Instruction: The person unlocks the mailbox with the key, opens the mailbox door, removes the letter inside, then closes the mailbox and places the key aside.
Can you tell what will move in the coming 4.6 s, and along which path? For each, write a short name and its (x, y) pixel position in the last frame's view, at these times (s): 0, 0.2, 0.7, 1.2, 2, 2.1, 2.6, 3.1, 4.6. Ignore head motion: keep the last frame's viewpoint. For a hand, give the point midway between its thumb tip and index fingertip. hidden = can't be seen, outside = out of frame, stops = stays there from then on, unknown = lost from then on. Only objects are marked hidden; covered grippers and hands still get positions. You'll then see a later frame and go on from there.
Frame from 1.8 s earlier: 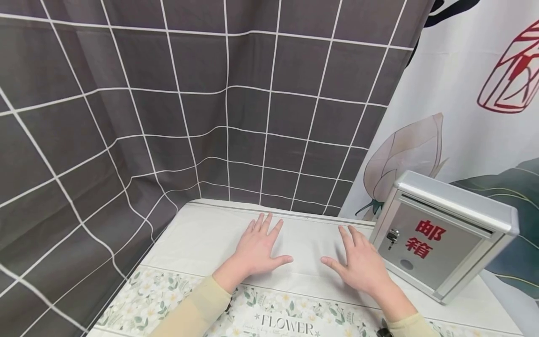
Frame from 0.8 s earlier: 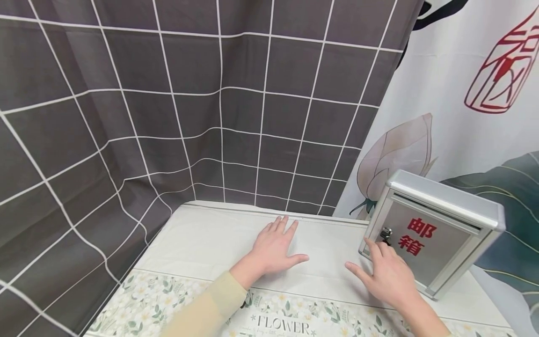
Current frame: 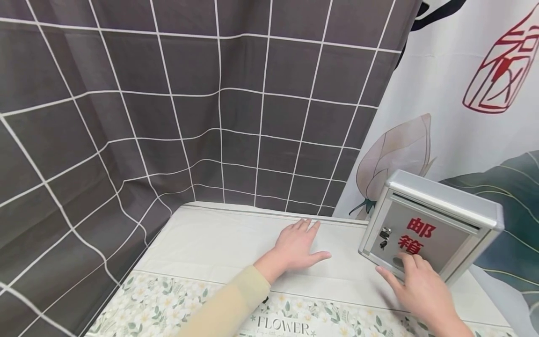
left hand: (328, 238) (331, 236) (340, 232) (348, 230) (367, 224) (369, 224) (374, 221) stops
right hand: (394, 263) (402, 264) (419, 274) (435, 281) (464, 288) (466, 288) (466, 271) (476, 268) (464, 273)

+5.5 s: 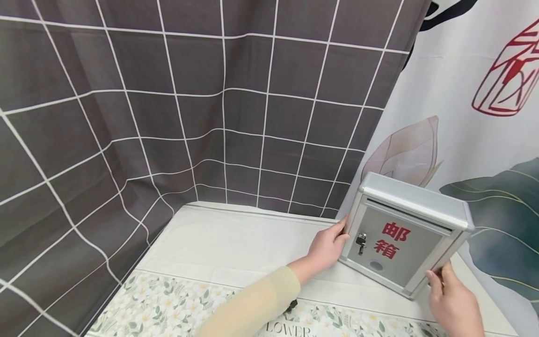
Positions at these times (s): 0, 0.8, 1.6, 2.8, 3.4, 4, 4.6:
silver metal mailbox: (404, 234) (362, 221) (330, 216) (311, 216) stops
black-headed keys: (360, 243) (325, 236) (298, 233) (282, 234) stops
left hand: (352, 224) (316, 218) (288, 217) (273, 218) stops
right hand: (438, 272) (396, 249) (365, 237) (345, 234) (343, 239) (344, 236) (341, 241)

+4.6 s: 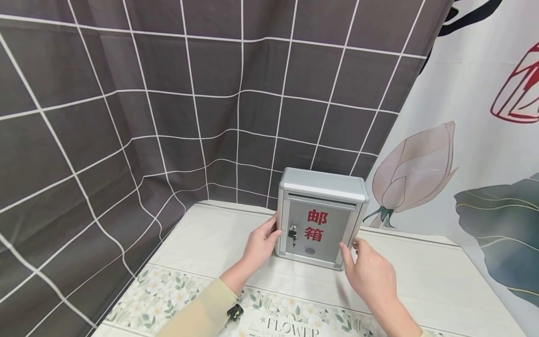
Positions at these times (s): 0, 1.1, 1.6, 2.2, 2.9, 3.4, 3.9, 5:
right hand: (353, 244) (314, 241) (299, 239) (295, 236) stops

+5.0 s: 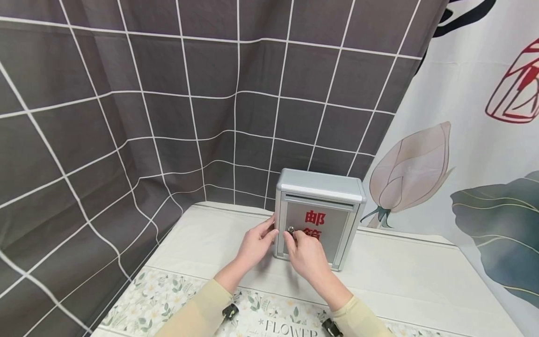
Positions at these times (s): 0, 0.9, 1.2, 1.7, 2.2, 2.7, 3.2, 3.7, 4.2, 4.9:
black-headed keys: (291, 235) (288, 242) (287, 242) (286, 242) (286, 246) (288, 253) (291, 260) (295, 269) (302, 276) (317, 287)
right hand: (292, 239) (289, 236) (288, 237) (288, 238) (288, 241) (288, 248) (291, 255) (295, 264) (301, 272) (316, 285)

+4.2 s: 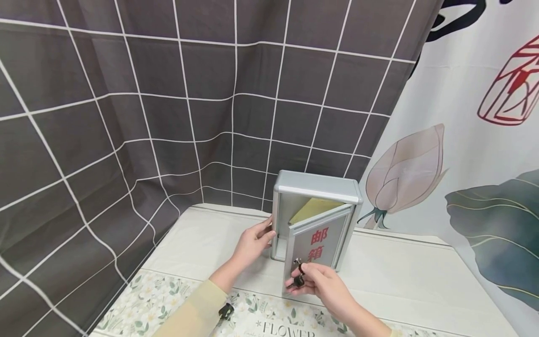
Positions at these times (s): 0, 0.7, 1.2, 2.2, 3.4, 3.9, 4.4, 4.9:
black-headed keys: (299, 277) (314, 288) (327, 296) (353, 304) (363, 306) stops
left hand: (278, 225) (278, 224) (278, 224) (277, 224) (276, 223) (274, 220) (284, 227) (299, 225)
right hand: (298, 273) (313, 286) (327, 294) (352, 304) (361, 304) stops

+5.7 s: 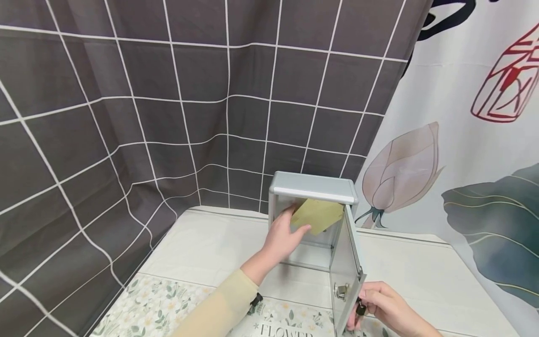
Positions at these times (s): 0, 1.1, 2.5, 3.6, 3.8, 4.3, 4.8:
yellow envelope: (317, 215) (319, 216) (317, 227) (291, 238) (283, 240) (264, 242) (247, 239)
left hand: (307, 215) (314, 209) (315, 232) (289, 239) (280, 241) (261, 243) (245, 239)

